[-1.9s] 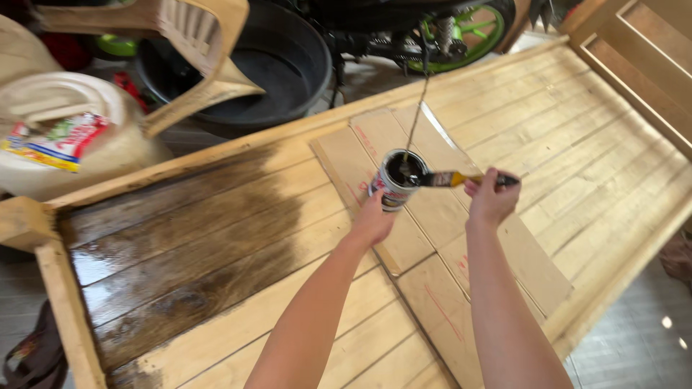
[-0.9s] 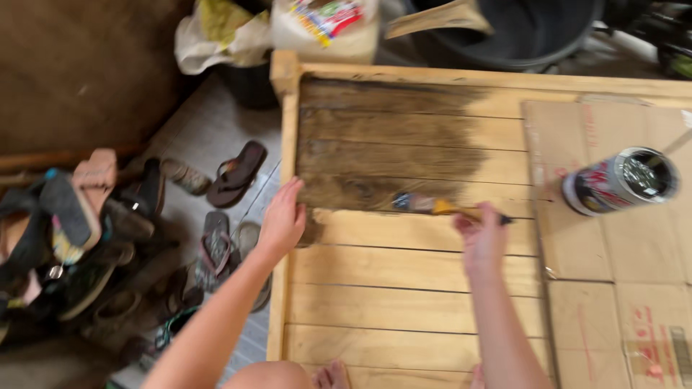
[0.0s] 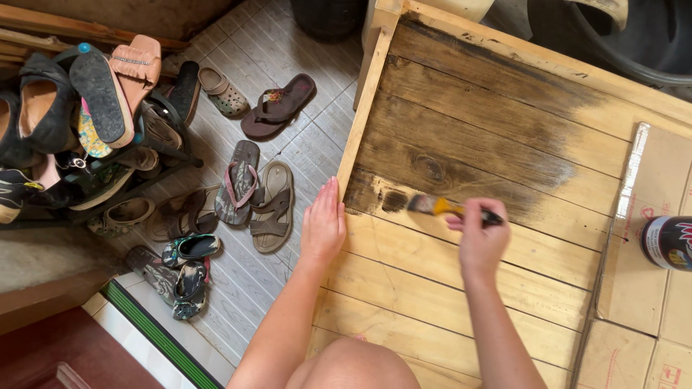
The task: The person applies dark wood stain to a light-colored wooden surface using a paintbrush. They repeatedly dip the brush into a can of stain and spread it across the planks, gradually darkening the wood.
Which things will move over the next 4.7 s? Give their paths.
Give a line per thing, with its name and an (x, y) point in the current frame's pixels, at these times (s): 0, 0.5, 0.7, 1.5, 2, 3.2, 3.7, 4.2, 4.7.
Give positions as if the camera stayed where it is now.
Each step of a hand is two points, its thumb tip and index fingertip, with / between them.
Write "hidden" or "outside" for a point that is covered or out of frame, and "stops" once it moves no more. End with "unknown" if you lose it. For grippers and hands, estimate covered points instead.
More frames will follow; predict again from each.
paintbrush with yellow and black handle: (448, 207) (404, 181) (433, 185) (395, 184) (428, 213) (436, 225) (407, 208) (386, 231) (422, 223)
right hand: (457, 195)/(455, 199) (434, 172)/(433, 177) (433, 170)/(433, 176) (422, 175)/(424, 179) (428, 194)/(427, 199) (436, 214)/(435, 214) (422, 221)/(423, 212) (411, 260)/(398, 251) (439, 227)/(440, 223)

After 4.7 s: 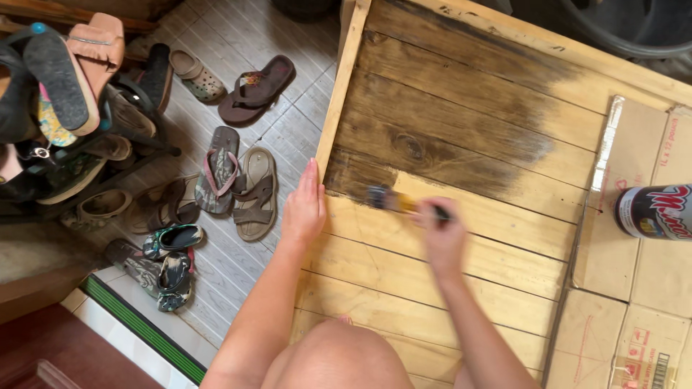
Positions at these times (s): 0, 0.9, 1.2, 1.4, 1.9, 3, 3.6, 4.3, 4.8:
paintbrush with yellow and black handle: (405, 203) (392, 183) (492, 212) (391, 192) (412, 181) (409, 172) (386, 162) outside outside
left hand: (321, 187)/(313, 160) (320, 186)/(312, 159) (321, 186)/(312, 158) (321, 185)/(312, 157) (321, 186)/(312, 159) (322, 185)/(312, 157) (321, 187)/(312, 159) (472, 228)/(478, 185) (578, 231)/(597, 200)
right hand: (422, 207)/(423, 203) (415, 182)/(414, 178) (478, 200)/(480, 198) (404, 186)/(404, 184) (427, 173)/(427, 171) (408, 163)/(410, 163) (385, 154)/(388, 153) outside outside

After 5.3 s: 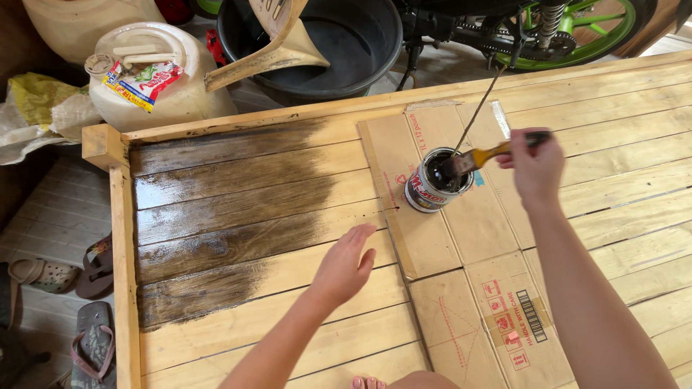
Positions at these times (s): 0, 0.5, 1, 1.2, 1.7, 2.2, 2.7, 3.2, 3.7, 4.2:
paintbrush with yellow and black handle: (489, 155) (520, 171) (492, 185) (493, 165) (314, 212) (253, 278) (215, 290) (249, 282) (308, 268) (283, 276)
left hand: (372, 251)/(371, 228) (341, 280)/(338, 256) (313, 285)/(313, 262) (252, 289)/(255, 266) (154, 309)/(150, 286) (138, 332)/(119, 308) (141, 329)/(120, 307) (139, 326)/(122, 303) stops
right hand: (514, 131)/(515, 137) (557, 150)/(559, 160) (510, 179)/(512, 174) (527, 155)/(526, 155) (337, 182)/(333, 190) (272, 264)/(270, 268) (205, 285)/(211, 285) (244, 279)/(246, 280) (290, 265)/(290, 266) (287, 265)/(286, 265)

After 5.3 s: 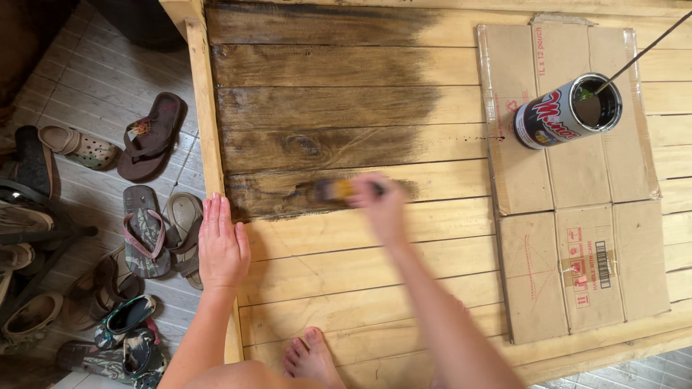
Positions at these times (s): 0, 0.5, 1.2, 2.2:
paintbrush with yellow and black handle: (346, 189) (336, 175) (387, 172) (284, 195)
right hand: (366, 184)/(363, 183) (355, 168)/(353, 168) (404, 157)/(401, 160) (272, 190)/(277, 188)

